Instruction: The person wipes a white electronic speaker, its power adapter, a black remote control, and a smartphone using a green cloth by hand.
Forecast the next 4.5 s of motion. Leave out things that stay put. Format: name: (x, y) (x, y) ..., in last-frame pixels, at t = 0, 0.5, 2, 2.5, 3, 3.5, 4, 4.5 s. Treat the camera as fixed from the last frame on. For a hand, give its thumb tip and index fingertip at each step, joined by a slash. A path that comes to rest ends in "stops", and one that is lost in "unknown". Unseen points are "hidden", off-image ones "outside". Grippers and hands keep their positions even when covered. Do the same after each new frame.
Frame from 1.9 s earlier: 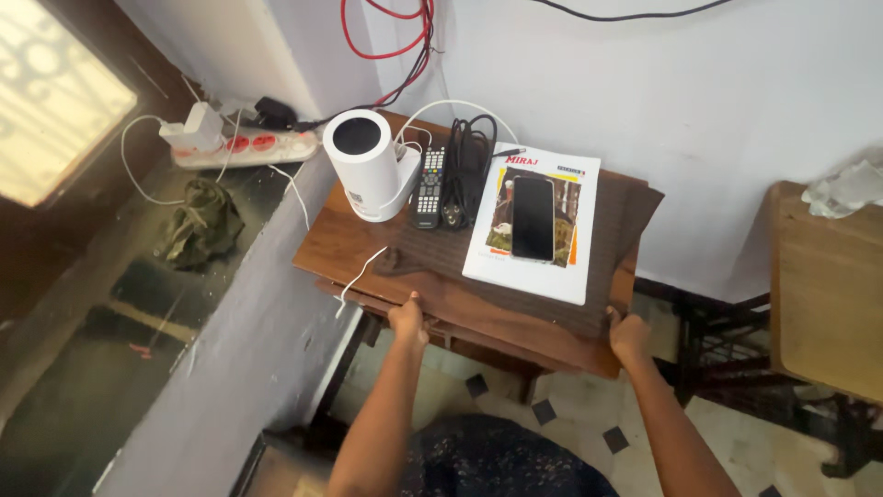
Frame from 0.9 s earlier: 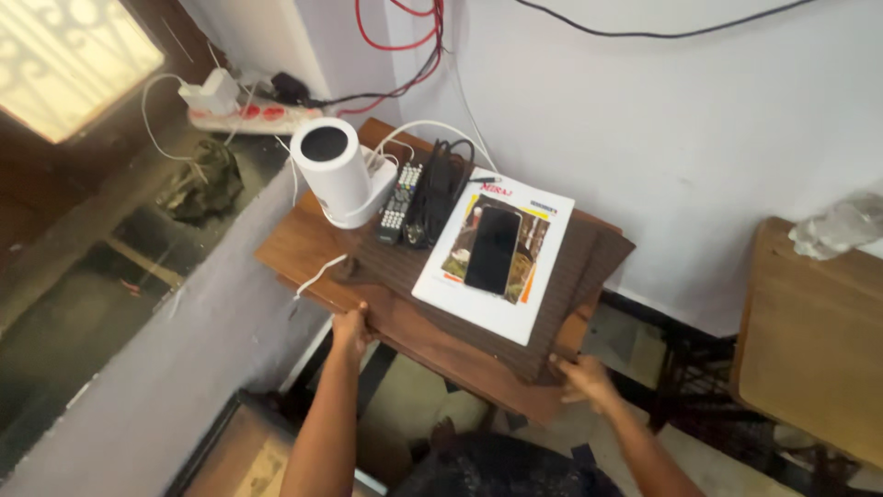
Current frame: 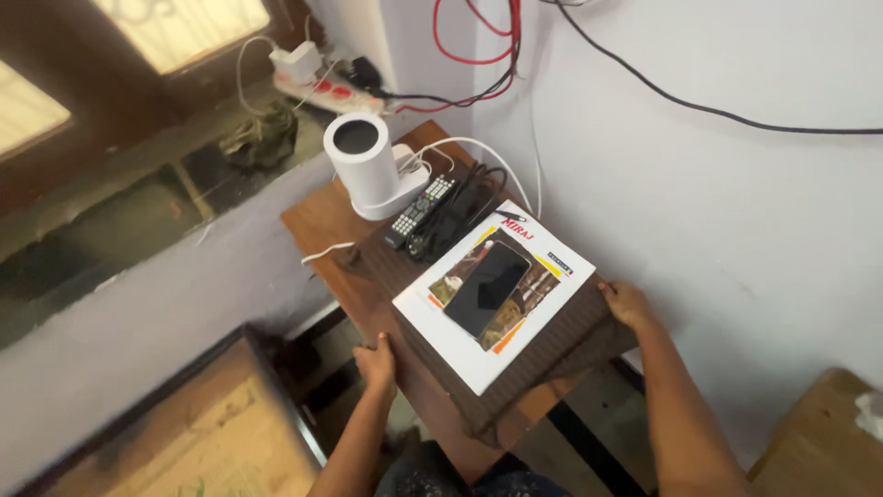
small wooden table: (455, 276) (450, 270) (431, 262) stops
white cylindrical speaker: (368, 166) (368, 166) (368, 166) (351, 167) (355, 148) (414, 105) (496, 96) (469, 115)
left hand: (385, 334)/(364, 343) (399, 355)/(391, 366) (378, 237)/(351, 230) (363, 199)/(302, 186) (379, 168)/(327, 150) (433, 131)/(376, 105) (506, 132)/(454, 92) (473, 155)/(437, 118)
right hand: (601, 280)/(609, 280) (587, 272)/(597, 277) (486, 224)/(485, 215) (390, 168)/(393, 160) (362, 136)/(374, 148) (428, 102)/(427, 106) (513, 96)/(506, 99) (500, 107)/(493, 113)

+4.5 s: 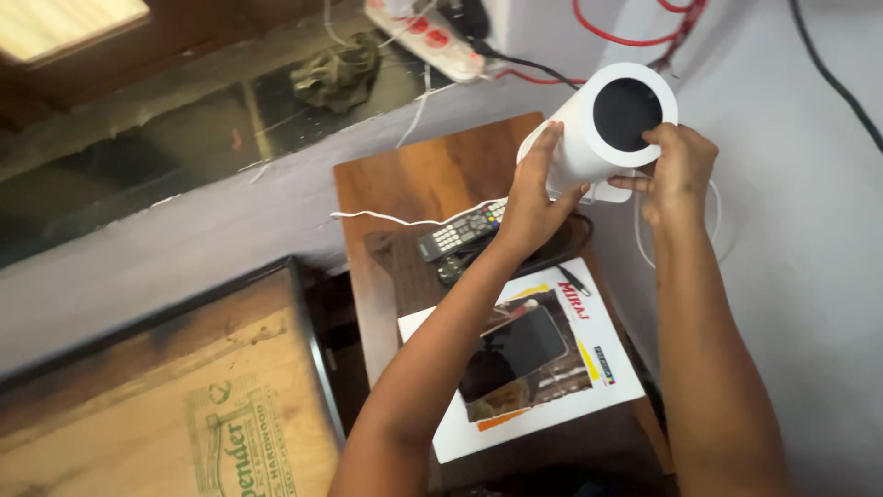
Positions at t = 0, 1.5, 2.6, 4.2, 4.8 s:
white cylindrical speaker: (600, 134) (524, 124) (699, 155) (723, 179) (688, 194)
left hand: (583, 188)/(551, 123) (336, 177)/(322, 177) (585, 159)/(580, 158) (612, 132)/(604, 113) (657, 181)/(649, 175)
right hand: (653, 131)/(637, 132) (595, 113)/(580, 113) (764, 156)/(751, 154) (734, 200)/(725, 196) (682, 212)/(678, 200)

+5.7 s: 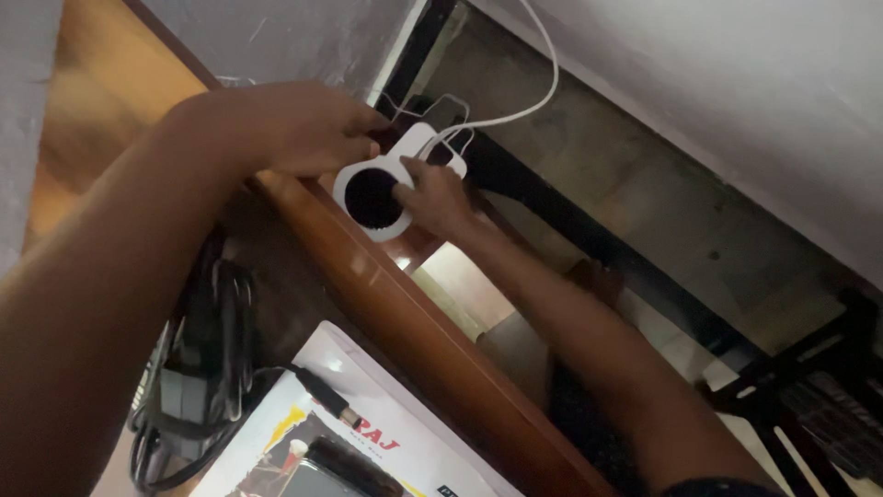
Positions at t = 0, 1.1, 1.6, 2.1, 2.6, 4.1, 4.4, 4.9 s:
white cylindrical speaker: (392, 189) (345, 210) (346, 216) (345, 209) hidden hidden hidden hidden
left hand: (377, 145)/(385, 135) (353, 159)/(357, 159) (350, 165)/(342, 170) (382, 181)/(377, 164) (394, 196)/(392, 177) outside outside outside
right hand: (401, 187)/(405, 158) (321, 239)/(339, 195) (329, 272)/(342, 212) (356, 244)/(355, 226) (426, 197)/(409, 202) outside/(362, 488) outside/(320, 488) (487, 410)/(490, 382)

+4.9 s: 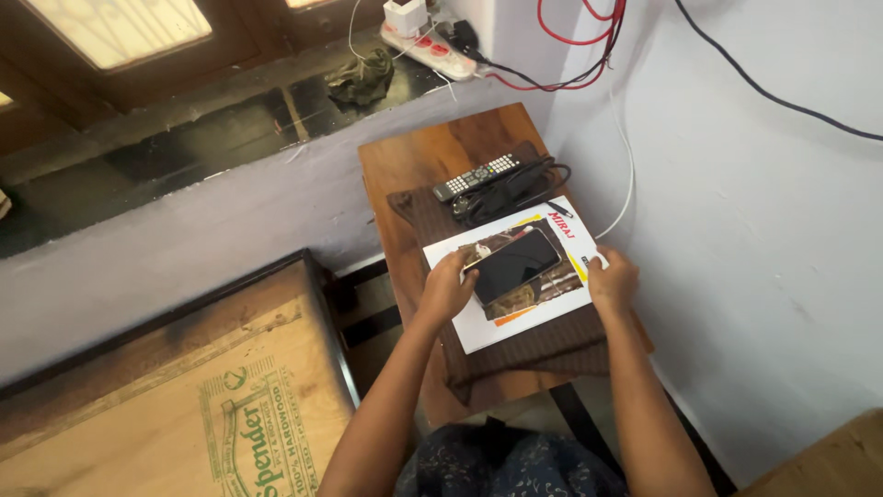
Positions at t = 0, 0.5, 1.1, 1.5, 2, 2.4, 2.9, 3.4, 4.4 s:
small wooden table: (494, 251) (494, 251) (498, 238) (501, 231) (518, 219) (513, 221) (515, 220) (507, 223) (512, 244)
left hand: (475, 272)/(468, 250) (451, 276)/(431, 252) (416, 310)/(403, 325) (421, 304)/(407, 322) (473, 306)/(461, 324) (439, 268)/(431, 268) (419, 140)/(413, 140) (423, 124)/(417, 113) (441, 116)/(429, 120)
right hand: (597, 258)/(601, 248) (521, 294)/(525, 289) (423, 422)/(414, 390) (437, 416)/(424, 385) (473, 406)/(484, 387) (444, 281)/(448, 278) (483, 199)/(489, 188) (366, 223)/(377, 192) (380, 200)/(393, 166)

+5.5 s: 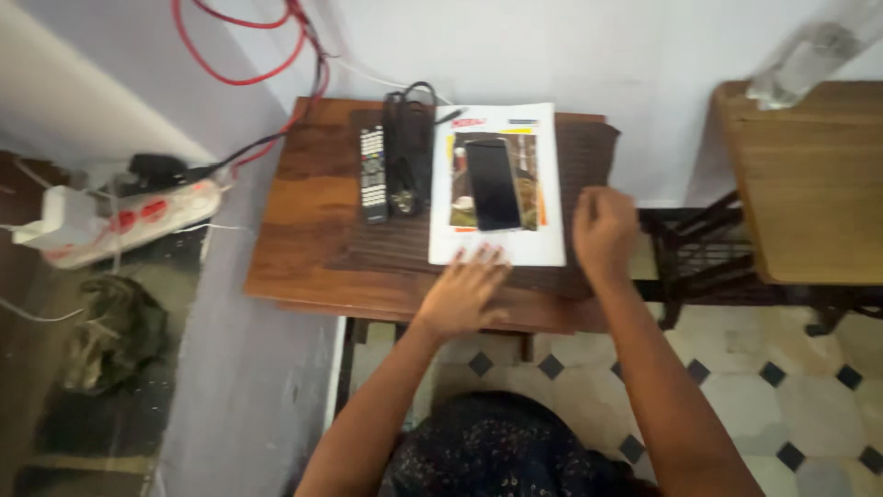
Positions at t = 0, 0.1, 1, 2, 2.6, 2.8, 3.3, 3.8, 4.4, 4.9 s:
small wooden table: (435, 207) (438, 205) (444, 203) (455, 195) (451, 202) (444, 205) (429, 197) stops
left hand: (507, 306)/(500, 252) (526, 327)/(531, 269) (538, 303)/(563, 275) (288, 221)/(264, 230) (285, 223)/(269, 239) (292, 224)/(264, 224) (384, 232)/(351, 212) (375, 238)/(358, 216) (376, 247)/(357, 217) (355, 241)/(349, 235)
right hand: (584, 201)/(587, 199) (607, 202)/(612, 199) (612, 210)/(612, 227) (609, 200)/(627, 217) (603, 202)/(620, 221) (602, 204)/(619, 222) (542, 188)/(570, 173) (556, 184)/(587, 191) (572, 188)/(591, 195) (456, 186)/(461, 161)

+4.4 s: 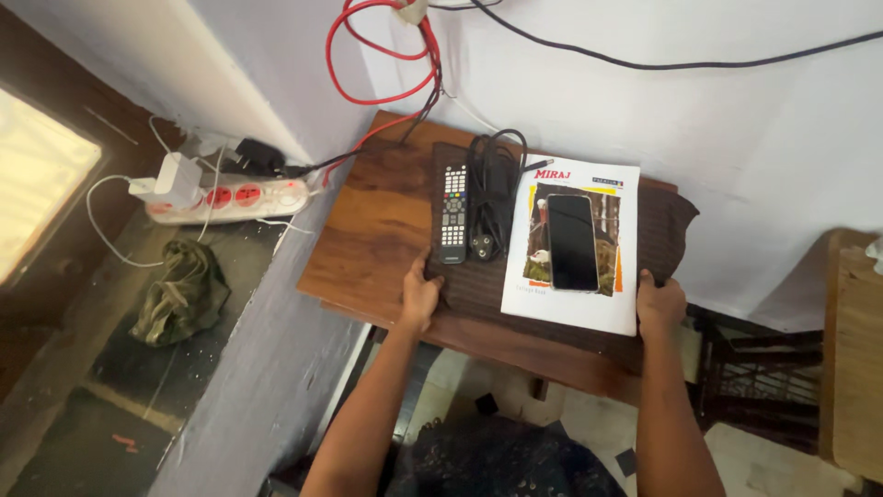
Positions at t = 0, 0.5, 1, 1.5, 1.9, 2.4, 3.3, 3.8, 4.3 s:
green cloth: (181, 291) (181, 291) (181, 291) (131, 289) (180, 290) (197, 215) outside stops
white power strip with red sockets: (228, 200) (228, 200) (228, 200) (228, 200) (228, 200) (229, 241) (227, 242) (202, 244) (212, 242)
small white charger with cable: (143, 188) (143, 188) (143, 188) (143, 188) (143, 188) (169, 252) (176, 259) (106, 292) (103, 324)
left hand: (441, 280)/(429, 247) (422, 269)/(417, 261) (357, 280)/(353, 271) (123, 287)/(104, 281) (107, 226)/(67, 189) (136, 248)/(138, 246) (170, 271)/(151, 254) (96, 303)/(89, 294) (90, 325)/(93, 339)
right hand: (645, 272)/(661, 283) (536, 245)/(547, 223) (394, 261)/(394, 242) (154, 352)/(123, 307) (218, 288)/(222, 279) (287, 185)/(283, 180) (178, 298)/(161, 273) (165, 303)/(155, 282) (216, 253)/(214, 247)

